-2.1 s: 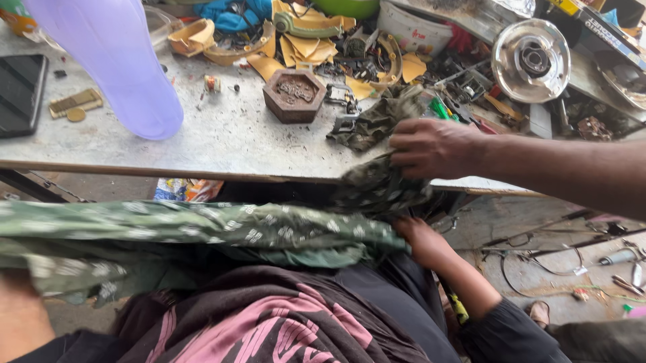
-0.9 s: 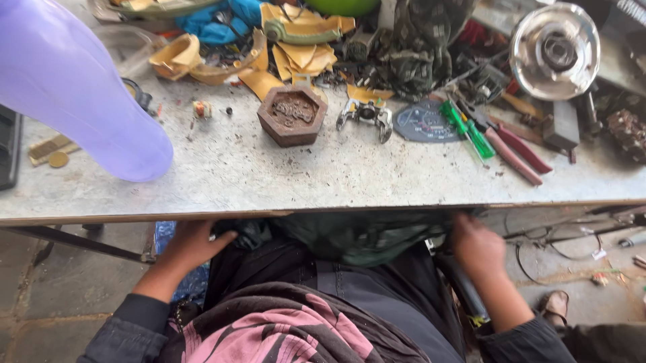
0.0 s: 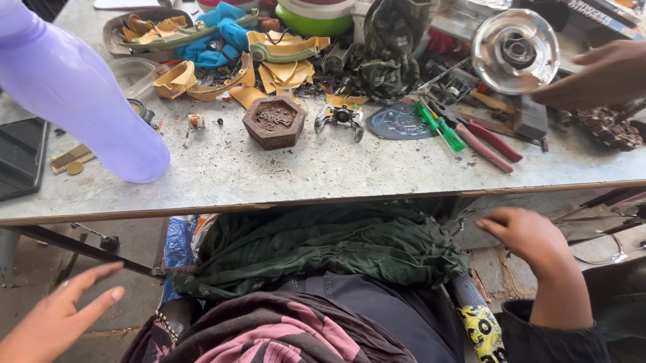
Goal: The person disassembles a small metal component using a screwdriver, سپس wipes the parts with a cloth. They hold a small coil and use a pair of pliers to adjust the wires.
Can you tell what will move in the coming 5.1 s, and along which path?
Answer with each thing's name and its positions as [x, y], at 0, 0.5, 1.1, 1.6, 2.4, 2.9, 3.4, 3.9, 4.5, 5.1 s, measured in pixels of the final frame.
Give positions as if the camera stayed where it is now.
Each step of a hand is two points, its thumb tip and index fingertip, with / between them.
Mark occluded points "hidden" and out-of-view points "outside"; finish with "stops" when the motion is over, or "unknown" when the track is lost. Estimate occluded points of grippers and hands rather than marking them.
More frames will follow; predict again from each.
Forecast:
silver metal bracket: [340, 119] [340, 119] [325, 174] [292, 162] [283, 164] [273, 156] [304, 167] [317, 183] [315, 192] [318, 193]
green screwdriver with yellow collar: [444, 128] [444, 128] [444, 128] [444, 128] [417, 142] [320, 192] [367, 202] [354, 211] [353, 215] [351, 217]
left hand: [125, 292]/[115, 269] [193, 323]/[214, 250] [295, 130]/[333, 136] [263, 113]/[279, 121] [248, 117]/[274, 112] [226, 118]/[250, 103] [265, 122]/[288, 109] [283, 144]/[307, 127] [285, 168]/[307, 139] [292, 173]/[313, 148]
right hand: [482, 223]/[489, 218] [353, 137]/[371, 108] [337, 140]/[331, 119] [433, 127]/[442, 114] [413, 146]/[407, 137] [322, 200]/[306, 174] [370, 199]/[353, 179] [363, 199]/[340, 189] [363, 195]/[335, 194] [360, 200]/[336, 197]

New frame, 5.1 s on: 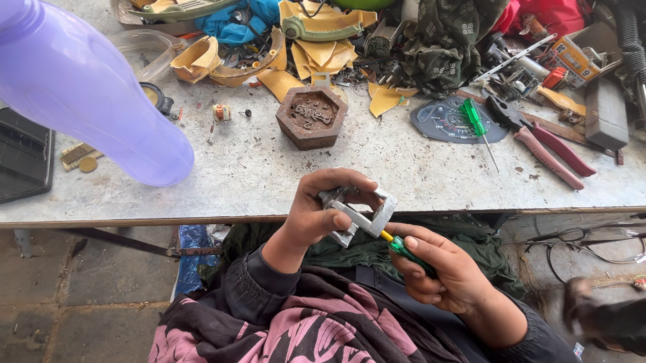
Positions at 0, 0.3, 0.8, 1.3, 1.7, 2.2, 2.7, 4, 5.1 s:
olive patterned rag: [446, 42] [446, 42] [446, 42] [446, 42] [446, 42] [453, 30] outside [342, 241] [366, 238]
silver metal bracket: [356, 212] [360, 213] [323, 186] [372, 220] [413, 189] [452, 169] [458, 173] [369, 226] [372, 208]
green screwdriver with yellow collar: [392, 240] [393, 241] [396, 226] [397, 242] [451, 221] [483, 183] [489, 190] [410, 243] [350, 270]
left hand: [345, 224]/[369, 186] [349, 220]/[370, 183] [296, 169]/[325, 133] [349, 194]/[373, 172] [416, 151]/[417, 104] [458, 11]/outside outside [307, 176]/[354, 156] [325, 173]/[348, 148]
right hand: [415, 239]/[383, 229] [412, 249]/[388, 230] [412, 248]/[394, 224] [383, 264]/[388, 237] [440, 228]/[445, 211] [478, 191]/[477, 178] [486, 195]/[483, 185] [390, 253]/[391, 234] [376, 274]/[350, 247]

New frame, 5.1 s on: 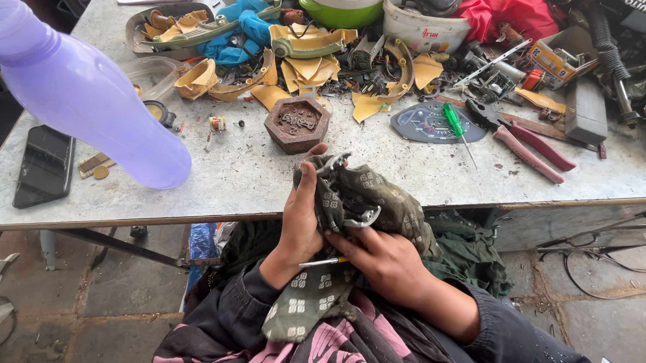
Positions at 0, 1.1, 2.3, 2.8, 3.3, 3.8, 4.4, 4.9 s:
olive patterned rag: [348, 227] [309, 229] [302, 246] [310, 245] [306, 243] [308, 250] [313, 239] [305, 241]
silver metal bracket: [348, 197] [321, 189] [331, 216] [332, 211] [328, 205] [339, 219] [325, 204] [327, 212]
green screwdriver with yellow collar: [338, 260] [388, 239] [358, 254] [359, 252] [359, 250] [365, 255] [362, 245] [360, 237]
left hand: [302, 165]/[325, 145] [293, 193]/[301, 138] [327, 211]/[341, 174] [327, 201]/[335, 177] [310, 203]/[324, 164] [331, 210]/[342, 177] [303, 188]/[319, 156] [281, 187]/[318, 159]
right hand: [358, 258]/[331, 233] [383, 270]/[370, 231] [371, 268]/[356, 248] [364, 272]/[347, 245] [371, 266]/[352, 242] [372, 270]/[355, 248] [373, 264]/[345, 232] [363, 247]/[349, 216]

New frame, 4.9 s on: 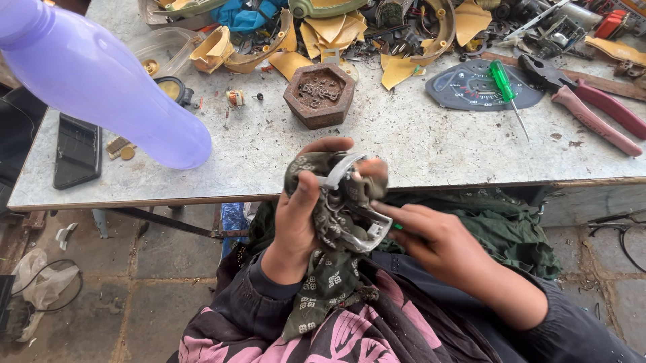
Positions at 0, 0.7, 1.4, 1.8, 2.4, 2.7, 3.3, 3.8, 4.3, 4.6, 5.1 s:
olive patterned rag: [331, 234] [328, 245] [324, 252] [329, 257] [337, 250] [334, 252] [329, 252] [329, 256] [325, 261] [323, 265] [330, 264]
silver metal bracket: [355, 204] [366, 210] [370, 213] [376, 217] [370, 209] [365, 204] [365, 198] [368, 206] [370, 215] [371, 215] [373, 220]
green screwdriver with yellow collar: [392, 226] [417, 260] [410, 255] [403, 255] [402, 250] [399, 247] [362, 251] [407, 252] [409, 262] [410, 260] [396, 261]
left hand: [302, 178]/[344, 143] [328, 203]/[359, 156] [341, 208]/[369, 163] [366, 209]/[383, 178] [356, 198]/[371, 174] [351, 184]/[370, 163] [326, 196]/[353, 149] [334, 206]/[358, 157] [341, 214]/[371, 168] [344, 212]/[372, 167] [350, 222]/[375, 184]
right hand: [395, 237]/[379, 203] [438, 280]/[406, 244] [427, 274]/[397, 241] [413, 275]/[385, 243] [404, 277]/[376, 235] [408, 268]/[377, 230] [400, 284]/[369, 245] [435, 289]/[406, 243] [419, 281]/[392, 241] [418, 281]/[392, 240] [403, 280]/[379, 244]

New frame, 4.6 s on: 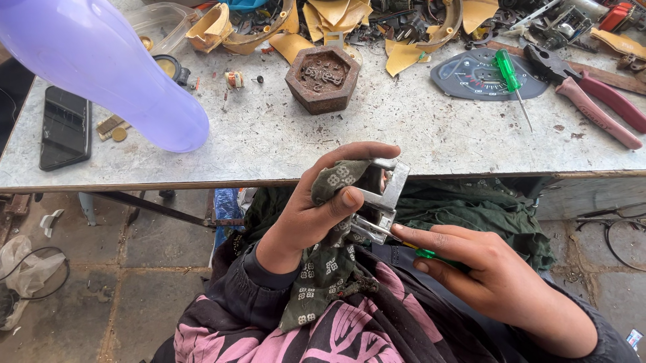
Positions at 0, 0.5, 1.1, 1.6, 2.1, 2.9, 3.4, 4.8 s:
olive patterned rag: [328, 250] [334, 250] [335, 254] [340, 244] [334, 253] [331, 255] [332, 264] [334, 227]
silver metal bracket: [380, 200] [384, 203] [390, 202] [386, 196] [399, 212] [401, 226] [403, 226] [381, 178]
green screwdriver with yellow collar: [414, 247] [401, 247] [416, 244] [421, 247] [431, 243] [437, 240] [440, 243] [421, 224]
left hand: [353, 195]/[381, 149] [359, 205]/[384, 167] [374, 215]/[391, 173] [331, 181]/[371, 137] [371, 194]/[399, 162] [356, 179]/[411, 182] [381, 182]/[412, 185] [321, 142]/[367, 122]
right hand: [422, 269]/[396, 227] [407, 268]/[383, 230] [407, 267]/[379, 230] [424, 275]/[403, 223] [437, 270]/[414, 222] [445, 261]/[418, 226] [436, 264]/[409, 220] [402, 251]/[404, 217]

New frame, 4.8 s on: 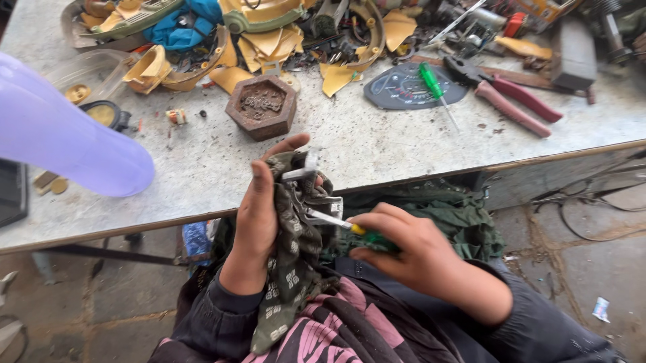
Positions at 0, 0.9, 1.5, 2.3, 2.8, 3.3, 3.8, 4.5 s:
olive patterned rag: [293, 242] [255, 194] [264, 180] [271, 192] stops
silver metal bracket: [315, 192] [432, 119] [425, 72] [448, 29] [463, 23] stops
green screwdriver with yellow collar: [356, 229] [529, 84] [457, 98] [482, 28] [430, 87] [395, 104] [386, 97] [386, 97]
small copper coil: [177, 117] [177, 117] [177, 117] [177, 117] [167, 116] [156, 115] [285, 149] [324, 158]
left hand: [258, 165]/[305, 139] [154, 159]/[203, 123] [202, 151]/[237, 114] [231, 133]/[216, 113] [181, 129]/[164, 104] [171, 124]/[172, 101] [274, 164]/[282, 128] [318, 175]/[315, 142]
right hand: [356, 256]/[352, 223] [504, 102]/[515, 84] [454, 97]/[466, 81] [476, 42]/[491, 24] [423, 103]/[424, 88] [395, 128]/[399, 90] [317, 210]/[298, 181] [339, 180]/[336, 143]

